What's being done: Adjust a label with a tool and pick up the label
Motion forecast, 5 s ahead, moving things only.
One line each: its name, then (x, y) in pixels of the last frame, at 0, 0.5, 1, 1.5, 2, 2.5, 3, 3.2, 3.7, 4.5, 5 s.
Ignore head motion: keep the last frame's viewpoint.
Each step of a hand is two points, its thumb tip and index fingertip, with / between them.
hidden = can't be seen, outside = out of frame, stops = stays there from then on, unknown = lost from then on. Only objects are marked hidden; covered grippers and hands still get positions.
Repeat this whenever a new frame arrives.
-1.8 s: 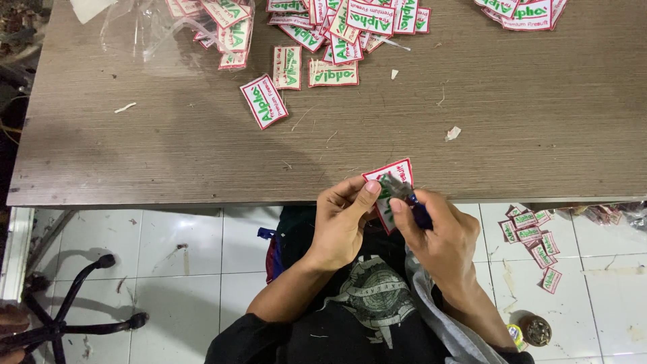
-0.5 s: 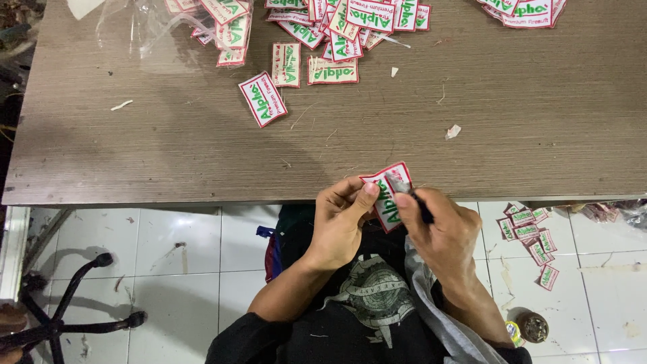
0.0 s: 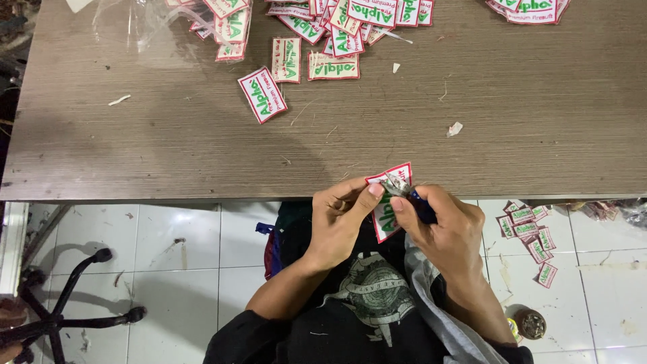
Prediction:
blue-handled thread snips: (412, 197) (419, 201) (426, 200) (419, 199) (420, 197) (419, 198) (422, 196) (417, 194) (416, 193) (415, 190) (413, 196)
right hand: (396, 199)/(418, 200) (403, 204)/(423, 204) (415, 198)/(427, 208) (404, 200)/(424, 204) (404, 199)/(423, 205) (403, 199)/(421, 208) (408, 200)/(425, 208) (399, 199)/(421, 204) stops

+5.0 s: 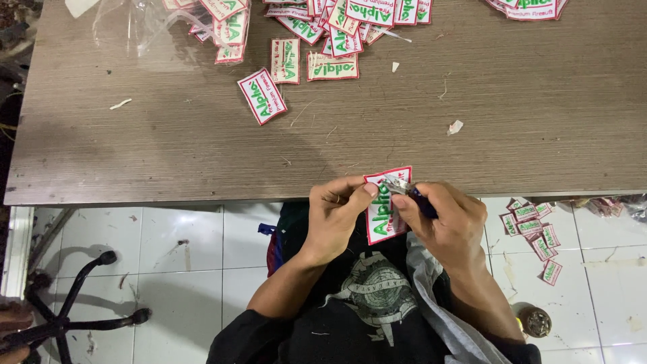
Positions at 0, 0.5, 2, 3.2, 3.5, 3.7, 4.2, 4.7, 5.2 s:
white Alpha label with red border: (387, 205) (390, 214) (399, 231) (425, 189) (396, 180) (388, 178) (386, 181) (394, 195) (406, 194)
blue-handled thread snips: (412, 194) (437, 178) (417, 213) (474, 194) (458, 192) (447, 191) (419, 195) (458, 190) (457, 185)
left hand: (377, 185)/(379, 180) (385, 190)/(390, 191) (388, 205)/(401, 198) (325, 159)/(283, 110) (312, 148)/(309, 121) (377, 190)/(377, 156) (381, 183)/(387, 165) (390, 189)/(394, 176) (383, 199)/(376, 145)
right hand: (395, 196)/(416, 195) (387, 216)/(423, 165) (419, 196)/(408, 196) (449, 175)/(452, 203) (425, 178)/(432, 211) (421, 174)/(408, 209) (401, 195)/(425, 187) (424, 187)/(448, 176) (417, 181)/(425, 193)

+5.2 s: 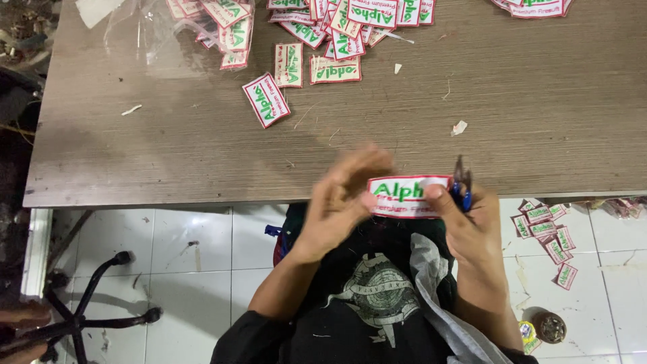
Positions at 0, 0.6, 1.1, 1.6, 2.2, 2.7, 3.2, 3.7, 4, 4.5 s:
white Alpha label with red border: (409, 196) (426, 181) (405, 174) (399, 196) (353, 185) (354, 193) (359, 196) (361, 199) (359, 199) (364, 204)
blue-handled thread snips: (461, 187) (485, 183) (447, 184) (418, 204) (430, 196) (416, 203) (417, 199) (429, 196) (422, 205) (422, 205)
left hand: (384, 202)/(378, 148) (357, 167)/(361, 159) (398, 188)/(395, 173) (381, 186)/(381, 175) (373, 192)/(368, 177) (391, 198)/(383, 200) (399, 196)/(390, 202) (398, 202)/(391, 202) (399, 201)/(392, 206) (391, 209)/(384, 210)
right hand: (421, 183)/(429, 196) (451, 171)/(461, 196) (422, 168)/(418, 182) (393, 211)/(423, 187) (415, 192)/(401, 192) (410, 204)/(409, 209) (423, 199)/(417, 211) (430, 193)/(427, 205) (416, 203)/(414, 200) (419, 201)/(417, 211)

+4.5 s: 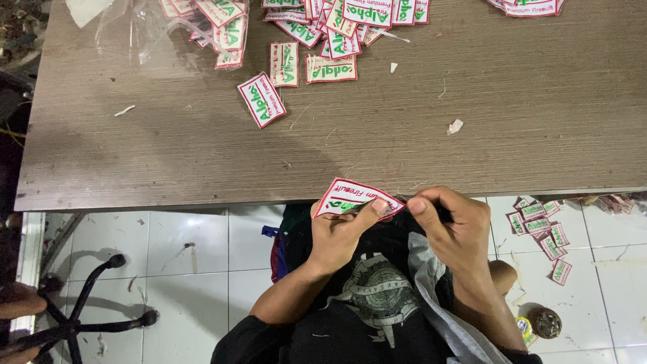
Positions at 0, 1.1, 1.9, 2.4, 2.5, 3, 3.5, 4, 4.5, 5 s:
blue-handled thread snips: (417, 202) (440, 196) (430, 196) (421, 202) (419, 202) (418, 203) (411, 218) (479, 239) (473, 188) (405, 222)
left hand: (386, 207)/(379, 208) (384, 200)/(386, 202) (368, 194)/(369, 201) (381, 200)/(379, 178) (382, 201)/(378, 178) (390, 204)/(376, 174) (382, 201)/(381, 181) (372, 189)/(375, 168) (369, 195)/(374, 178) (384, 197)/(386, 180)
right hand: (414, 198)/(412, 208) (401, 205)/(415, 183) (412, 197)/(442, 190) (404, 202)/(430, 195) (405, 203)/(429, 195) (404, 203)/(422, 190) (411, 211)/(398, 187) (445, 238)/(440, 232) (460, 165)/(457, 166) (405, 201)/(394, 194)

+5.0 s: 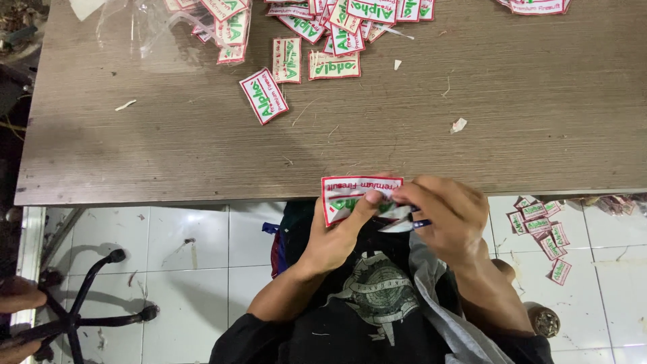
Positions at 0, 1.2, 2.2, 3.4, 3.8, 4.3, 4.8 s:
white Alpha label with red border: (362, 199) (365, 190) (366, 190) (376, 192) (378, 198) (378, 210) (382, 214)
blue-handled thread snips: (407, 220) (428, 206) (452, 197) (410, 204) (410, 193) (406, 197) (408, 204)
left hand: (386, 195)/(389, 179) (387, 201)/(379, 178) (386, 204)/(374, 167) (364, 179)/(368, 171) (377, 181)/(375, 169) (372, 184)/(375, 178) (383, 194)/(385, 184)
right hand: (408, 200)/(397, 193) (411, 202)/(430, 199) (431, 197)/(444, 185) (395, 210)/(418, 200) (393, 195)/(415, 189) (396, 197)/(406, 205) (401, 191)/(396, 184)

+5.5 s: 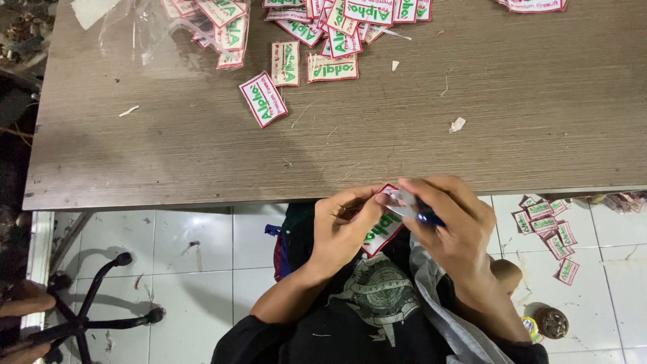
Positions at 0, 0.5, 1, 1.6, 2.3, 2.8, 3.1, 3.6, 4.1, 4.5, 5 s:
white Alpha label with red border: (384, 220) (381, 230) (378, 217) (373, 230) (373, 229) (369, 227) (372, 229) (370, 232) (373, 229) (370, 221) (374, 223)
blue-handled thread snips: (416, 209) (454, 162) (428, 203) (425, 207) (436, 202) (428, 212) (434, 214) (427, 215) (435, 211) (428, 209) (428, 221)
left hand: (387, 197)/(391, 190) (382, 211)/(382, 202) (376, 193)/(382, 191) (380, 206)/(386, 212) (381, 217)/(375, 165) (370, 207)/(369, 159) (373, 209)/(371, 160) (375, 212)/(376, 162) (374, 209)/(372, 161) (372, 201)/(363, 156) (376, 201)/(365, 158)
right hand: (396, 204)/(403, 188) (453, 152)/(462, 150) (408, 203)/(434, 200) (406, 211)/(427, 199) (426, 225)/(427, 195) (410, 220)/(436, 209) (419, 221)/(439, 210) (412, 225)/(434, 209) (418, 214)/(441, 210) (409, 211)/(442, 205) (409, 231)/(435, 215)

